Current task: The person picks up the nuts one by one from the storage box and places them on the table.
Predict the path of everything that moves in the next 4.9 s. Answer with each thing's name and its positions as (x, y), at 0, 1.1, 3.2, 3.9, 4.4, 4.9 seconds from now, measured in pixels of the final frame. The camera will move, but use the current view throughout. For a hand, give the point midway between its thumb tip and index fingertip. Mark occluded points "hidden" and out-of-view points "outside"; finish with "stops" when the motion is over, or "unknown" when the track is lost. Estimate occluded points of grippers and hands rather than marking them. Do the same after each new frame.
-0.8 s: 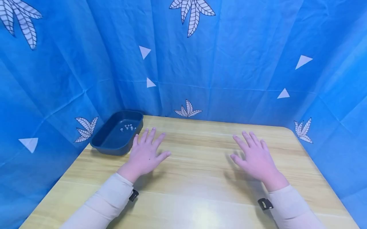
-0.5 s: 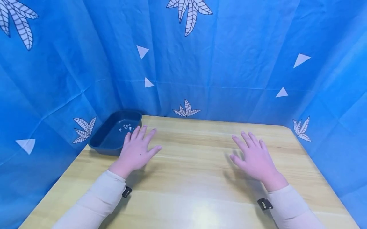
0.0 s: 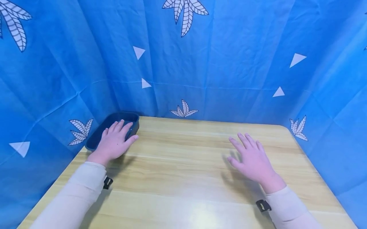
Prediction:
dark blue plastic storage box: (114, 130) (117, 134) hidden (151, 149) (167, 160) (182, 170)
left hand: (131, 129) (104, 125) unknown

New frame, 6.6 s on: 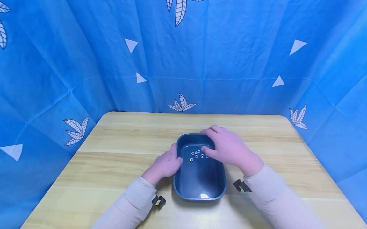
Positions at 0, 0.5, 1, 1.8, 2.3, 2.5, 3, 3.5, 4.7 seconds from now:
small silver nut: (192, 160) (192, 160) (191, 161) (190, 162) (190, 161) (190, 162) (191, 163) (193, 157) (209, 145)
right hand: (199, 141) (185, 144) (182, 156) (188, 162) (190, 163) (191, 163) (194, 165) (194, 159) (210, 148)

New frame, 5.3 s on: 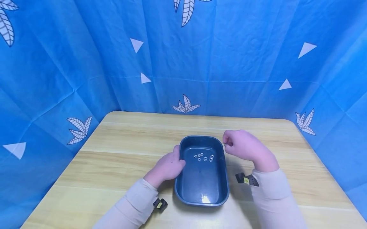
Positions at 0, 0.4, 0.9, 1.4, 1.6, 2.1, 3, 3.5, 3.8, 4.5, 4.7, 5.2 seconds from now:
small silver nut: (225, 145) (228, 148) (229, 154) (229, 156) (229, 157) (230, 156) (230, 157) (230, 157) (230, 157) hidden hidden hidden
right hand: (225, 146) (227, 149) (229, 155) (230, 157) (230, 157) (230, 158) (229, 152) (228, 148) (225, 148) (208, 148) (205, 149) (197, 152)

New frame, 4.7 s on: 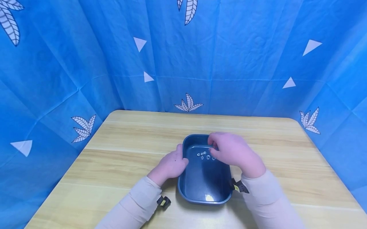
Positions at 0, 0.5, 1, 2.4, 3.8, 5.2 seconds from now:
right hand: (208, 148) (200, 150) (201, 156) (207, 163) stops

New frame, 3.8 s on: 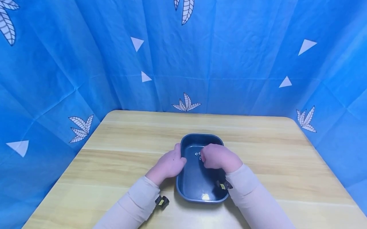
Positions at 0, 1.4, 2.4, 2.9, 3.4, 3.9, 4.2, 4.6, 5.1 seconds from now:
small silver nut: (203, 160) (202, 160) (211, 157) (218, 151) (227, 147) (232, 147) (233, 147) (236, 149) (237, 152)
right hand: (206, 163) (204, 161) (211, 158) (219, 153) (227, 148) (233, 149) (235, 150) (235, 153) (236, 155)

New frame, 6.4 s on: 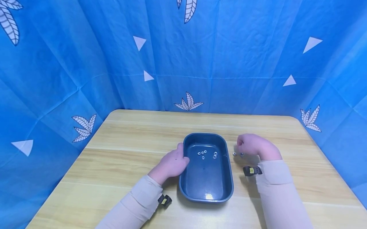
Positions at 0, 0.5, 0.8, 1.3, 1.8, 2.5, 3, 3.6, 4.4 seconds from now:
right hand: (239, 149) (234, 146) (229, 146) (219, 148) (210, 152) (202, 160) (200, 160) (198, 161) (200, 167)

